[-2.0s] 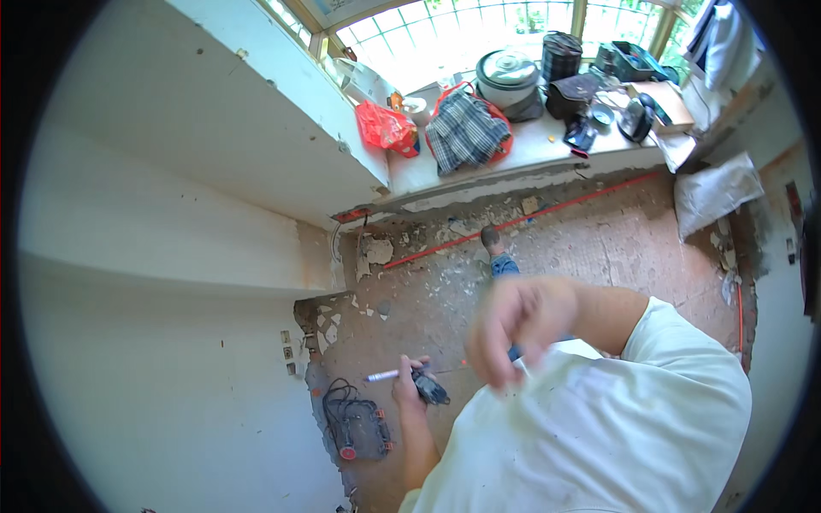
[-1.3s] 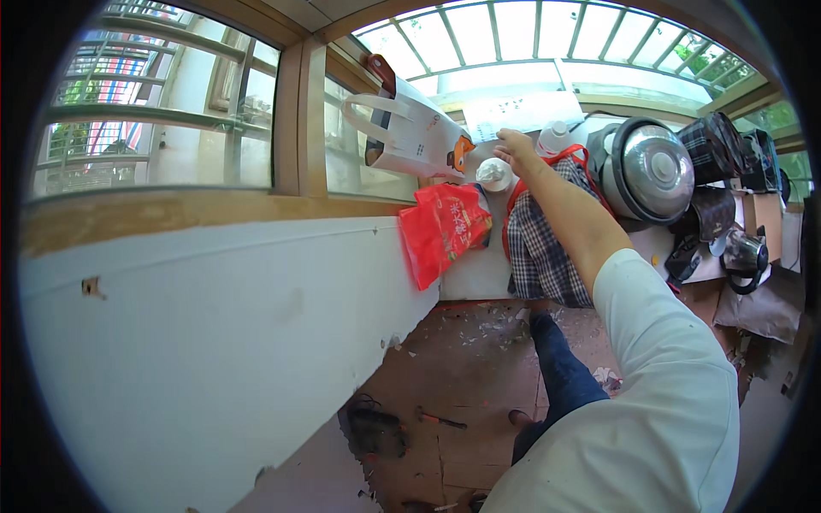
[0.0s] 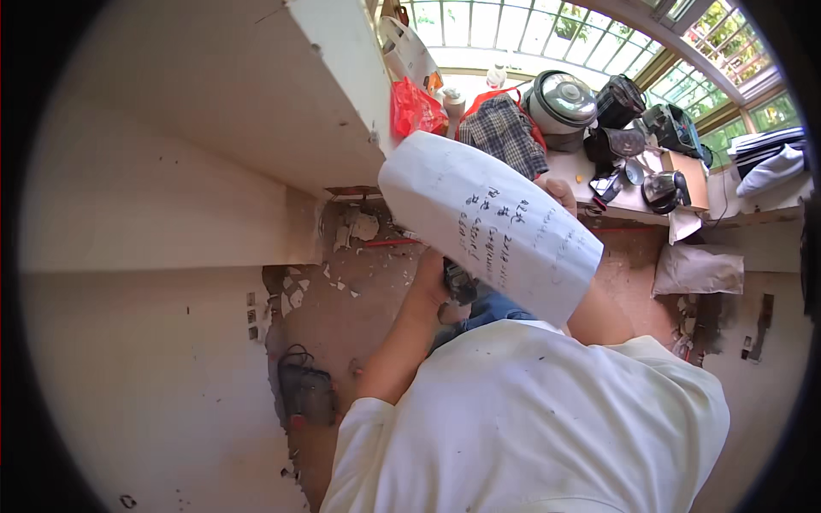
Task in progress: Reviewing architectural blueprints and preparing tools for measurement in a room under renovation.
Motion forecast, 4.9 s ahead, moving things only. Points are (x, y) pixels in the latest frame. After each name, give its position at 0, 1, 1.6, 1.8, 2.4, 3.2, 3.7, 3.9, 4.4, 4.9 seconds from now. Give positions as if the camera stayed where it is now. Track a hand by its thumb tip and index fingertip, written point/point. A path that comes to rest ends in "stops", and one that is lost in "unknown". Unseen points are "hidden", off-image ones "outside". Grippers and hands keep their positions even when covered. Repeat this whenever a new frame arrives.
white paper blueprint: (488, 224) (422, 308) (385, 410) (378, 431) (413, 435) (416, 455) (417, 455) (433, 434) outside (436, 511)
white marker pen: hidden (379, 362) (378, 421) (377, 434) (365, 491) (335, 510) (338, 510) (334, 506) outside outside
black handheld measuring tool: (459, 282) (449, 363) (451, 414) (446, 430) (418, 487) (386, 500) (390, 500) (386, 495) outside (407, 506)
left hand: (444, 231)/(459, 226) (425, 330)/(432, 329) (408, 395)/(418, 384) (402, 413)/(414, 404) (388, 470)/(394, 467) (353, 488)/(360, 493) (358, 489)/(362, 486) (349, 486)/(349, 477) outside/(331, 508) (393, 499)/(374, 484)
right hand: (547, 179)/(556, 205) (480, 305)/(457, 275) (441, 400)/(413, 383) (435, 422)/(409, 407) (439, 349)/(434, 337) (463, 311)/(452, 290) (476, 323)/(463, 300) (463, 358)/(451, 310) outside outside/(327, 478)

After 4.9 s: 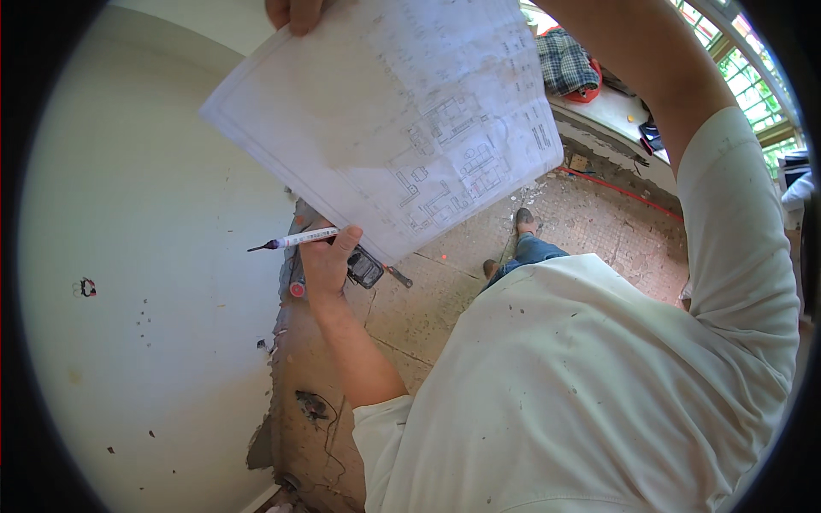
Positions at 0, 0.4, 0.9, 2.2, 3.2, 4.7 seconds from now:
white paper blueprint: (404, 122) (405, 120) (419, 126) (416, 132) (424, 147) (422, 156)
white marker pen: (299, 239) (331, 271) (338, 313) (310, 308) (291, 301) (286, 300)
black handheld measuring tool: (363, 267) (375, 305) (394, 332) (376, 303) (357, 314) (352, 313)
left hand: (355, 225)/(346, 215) (384, 269)/(380, 257) (391, 308)/(383, 287) (344, 274)/(342, 265) (331, 277)/(332, 281) (318, 280)/(321, 271)
right hand: (331, 26)/(346, 20) (320, 5)/(314, 9) outside outside (500, 29)/(492, 29) (501, 33)/(494, 34)

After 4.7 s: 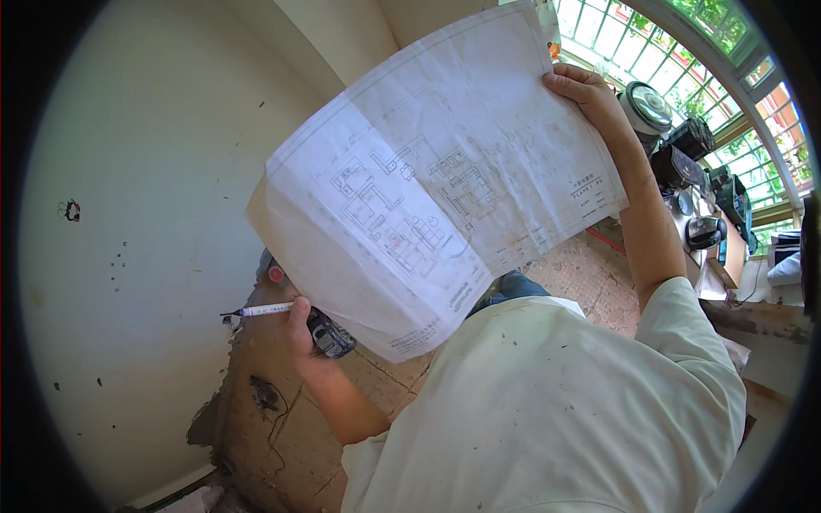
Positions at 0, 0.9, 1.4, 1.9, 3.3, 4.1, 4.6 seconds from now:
white paper blueprint: (436, 192) (446, 194) (446, 209) (441, 228) (381, 129) (353, 130) (350, 140)
white marker pen: (263, 310) (262, 302) (266, 302) (268, 308) (357, 344) (409, 337) (432, 332)
black handheld measuring tool: (330, 336) (324, 336) (327, 335) (325, 337) (423, 344) (467, 307) (492, 302)
left hand: (300, 297)/(304, 286) (299, 301)/(301, 272) (308, 298)/(311, 286) (308, 303)/(312, 278) (401, 316)/(408, 307) (430, 287)/(438, 279) (452, 282)/(462, 274)
right hand: (547, 77)/(539, 76) (552, 83)/(543, 79) (547, 108)/(538, 105) (551, 164)/(534, 156) outside outside outside

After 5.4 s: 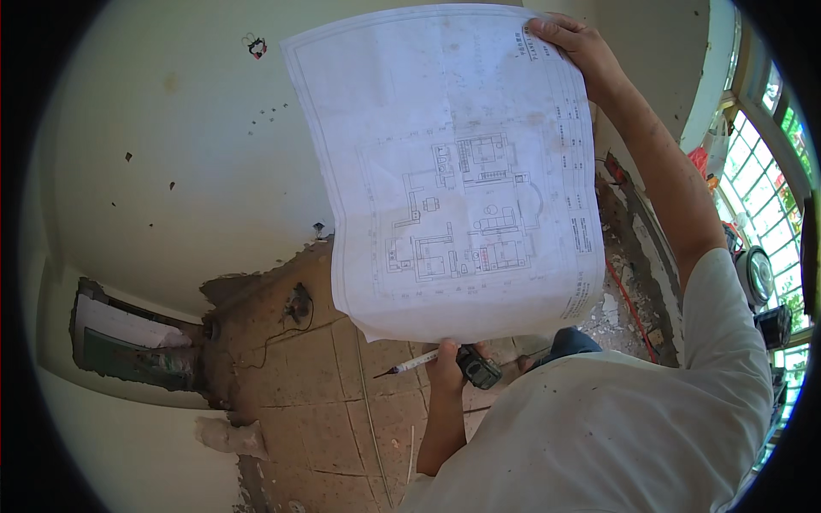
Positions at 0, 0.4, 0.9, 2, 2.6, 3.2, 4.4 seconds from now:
left hand: (443, 340)/(465, 329) (451, 344)/(460, 352) (455, 332)/(461, 341) stops
right hand: (535, 25)/(523, 30) (530, 28)/(518, 31) (525, 10)/(517, 19) (512, 15)/(505, 26) (521, 16)/(510, 21) (530, 13)/(522, 22) (529, 16)/(523, 23)

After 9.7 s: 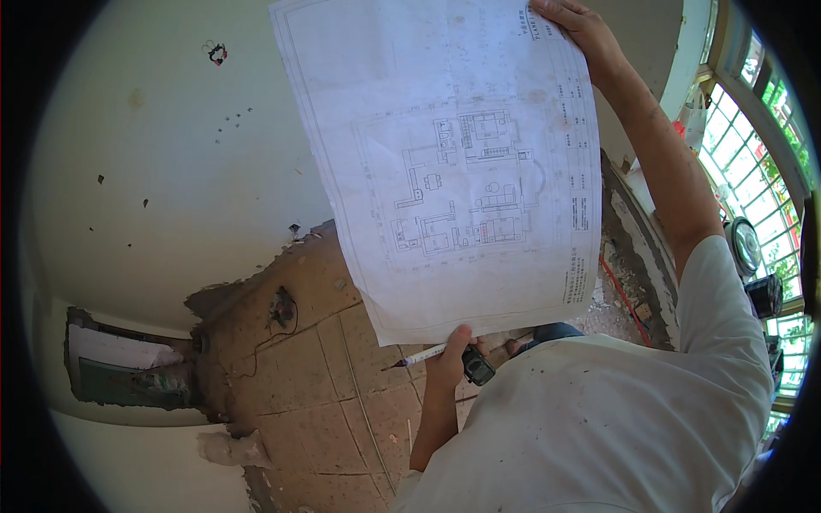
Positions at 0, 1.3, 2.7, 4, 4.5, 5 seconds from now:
right hand: (535, 2)/(524, 13) (517, 10)/(505, 15) (525, 8)/(515, 20) (519, 9)/(507, 18) (524, 8)/(511, 19) (529, 8)/(517, 20)

